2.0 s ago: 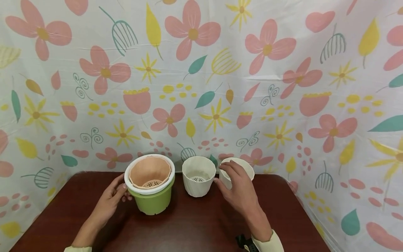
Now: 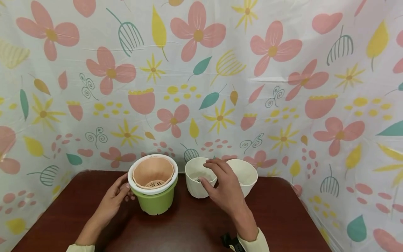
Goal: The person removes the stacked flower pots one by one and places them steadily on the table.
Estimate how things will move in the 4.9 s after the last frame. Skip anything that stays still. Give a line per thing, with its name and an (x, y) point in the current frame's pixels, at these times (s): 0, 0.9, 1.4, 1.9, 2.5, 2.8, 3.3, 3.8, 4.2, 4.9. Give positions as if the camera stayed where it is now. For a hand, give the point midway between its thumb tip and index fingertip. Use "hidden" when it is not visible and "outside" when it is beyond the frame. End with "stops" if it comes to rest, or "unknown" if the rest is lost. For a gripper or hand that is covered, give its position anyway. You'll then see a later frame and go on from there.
right hand: (208, 173) (195, 172) (187, 173) (179, 175) (173, 176) (170, 179) (168, 183) (167, 185) (167, 187) (166, 189)

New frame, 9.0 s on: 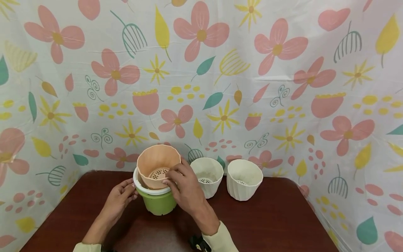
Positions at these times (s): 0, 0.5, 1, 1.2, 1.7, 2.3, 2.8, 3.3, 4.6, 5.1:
peach flower pot: (159, 167) (160, 165) (160, 163) (161, 163) (164, 161) (169, 160) (174, 159) (180, 158) (194, 157) (199, 159)
right hand: (170, 182) (170, 181) (172, 178) (173, 178) (176, 176) (181, 177) (186, 177) (191, 174) (206, 177) (211, 178)

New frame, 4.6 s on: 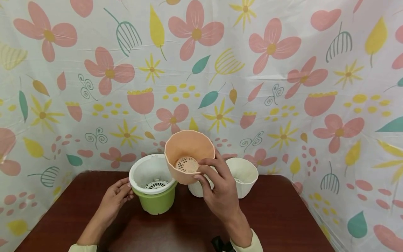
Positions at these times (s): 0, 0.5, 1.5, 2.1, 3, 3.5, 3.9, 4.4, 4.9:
peach flower pot: (190, 156) (195, 158) (213, 157) (227, 157) (245, 156) (259, 155) (270, 154) (281, 153) (288, 154)
right hand: (202, 175) (207, 176) (225, 175) (238, 175) (256, 173) (270, 170) (280, 168) (290, 166) (298, 166)

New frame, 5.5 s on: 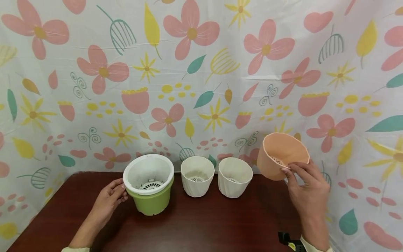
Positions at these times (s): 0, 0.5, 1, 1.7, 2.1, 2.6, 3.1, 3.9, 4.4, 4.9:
peach flower pot: (283, 156) (281, 159) (280, 161) (277, 163) (275, 165) (275, 167) (274, 170) (272, 173) (271, 175) (271, 177)
right hand: (292, 167) (291, 167) (289, 169) (286, 172) (284, 174) (284, 176) (282, 178) (280, 181) stops

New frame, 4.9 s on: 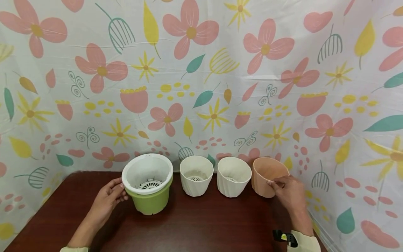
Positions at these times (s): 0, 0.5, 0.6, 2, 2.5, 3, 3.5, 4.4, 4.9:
right hand: (277, 182) (276, 183) (276, 184) (276, 184) (279, 180) (279, 176) (277, 173) (269, 172) (265, 172)

